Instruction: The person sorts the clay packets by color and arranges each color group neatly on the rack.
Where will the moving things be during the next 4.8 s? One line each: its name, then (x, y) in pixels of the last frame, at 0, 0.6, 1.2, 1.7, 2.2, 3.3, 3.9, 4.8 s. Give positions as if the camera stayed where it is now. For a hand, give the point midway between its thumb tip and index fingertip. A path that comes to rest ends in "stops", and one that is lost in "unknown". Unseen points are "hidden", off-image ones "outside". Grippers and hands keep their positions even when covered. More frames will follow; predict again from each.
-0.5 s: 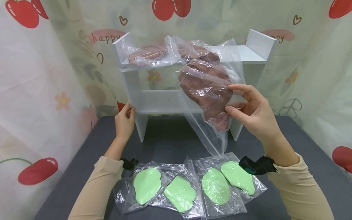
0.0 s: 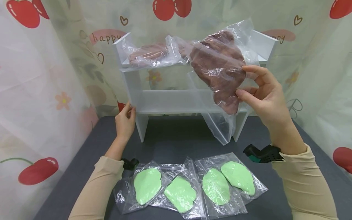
bagged brown clay: (219, 68) (235, 45) (234, 38) (231, 40) (227, 46) (227, 49) stops
right hand: (238, 82) (248, 56) (245, 46) (242, 43) (236, 47) (243, 49) (246, 64) (227, 103)

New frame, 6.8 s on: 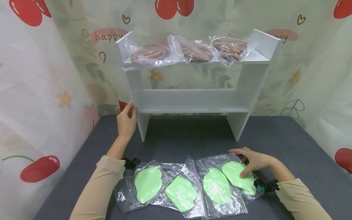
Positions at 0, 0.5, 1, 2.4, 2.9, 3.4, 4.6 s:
bagged green clay, elongated: (239, 177) (238, 177) (234, 172) (219, 154) (212, 149) (205, 141) (186, 118)
right hand: (232, 160) (231, 161) (228, 159) (219, 144) (214, 140) (208, 134) (192, 116)

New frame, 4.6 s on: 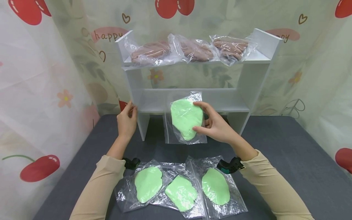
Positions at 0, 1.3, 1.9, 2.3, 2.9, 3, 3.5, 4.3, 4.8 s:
bagged green clay, elongated: (186, 118) (170, 99) (164, 99) (158, 101) (154, 101) stops
right hand: (193, 116) (174, 101) (167, 101) (161, 102) (156, 103) (156, 103) (157, 103) (167, 109) (179, 125)

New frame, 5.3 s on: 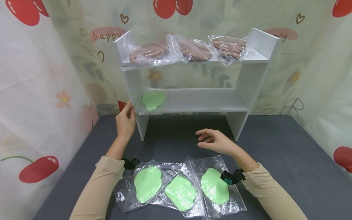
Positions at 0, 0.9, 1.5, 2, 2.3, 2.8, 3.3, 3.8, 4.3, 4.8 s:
bagged green clay, oval: (215, 186) (215, 186) (215, 185) (215, 184) (213, 181) (212, 174) (208, 164) (207, 156) (206, 148) (202, 139)
right hand: (196, 139) (214, 156) (214, 166) (212, 167) (211, 166) (211, 164) (211, 159) (212, 152) (214, 143) (212, 134)

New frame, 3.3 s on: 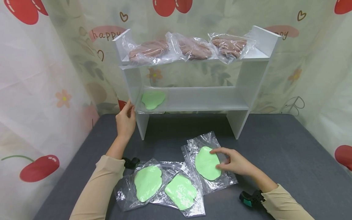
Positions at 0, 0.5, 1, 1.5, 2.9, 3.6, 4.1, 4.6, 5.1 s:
bagged green clay, oval: (208, 163) (207, 155) (206, 147) (202, 138) (195, 107) (187, 101) (182, 99) (178, 98) (176, 99)
right hand: (211, 158) (212, 151) (214, 142) (212, 133) (205, 108) (195, 102) (190, 102) (184, 101) (180, 102)

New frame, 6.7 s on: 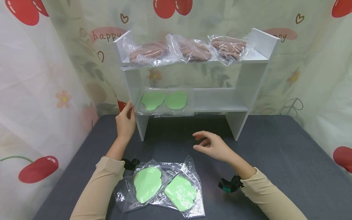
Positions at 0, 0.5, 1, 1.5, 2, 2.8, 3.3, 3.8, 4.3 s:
bagged green clay, fan-shaped: (180, 193) (180, 193) (180, 193) (181, 193) (182, 191) (188, 181) (192, 175) (196, 167) (197, 158)
right hand: (193, 140) (190, 160) (186, 172) (184, 176) (186, 179) (191, 168) (195, 162) (201, 155) (203, 144)

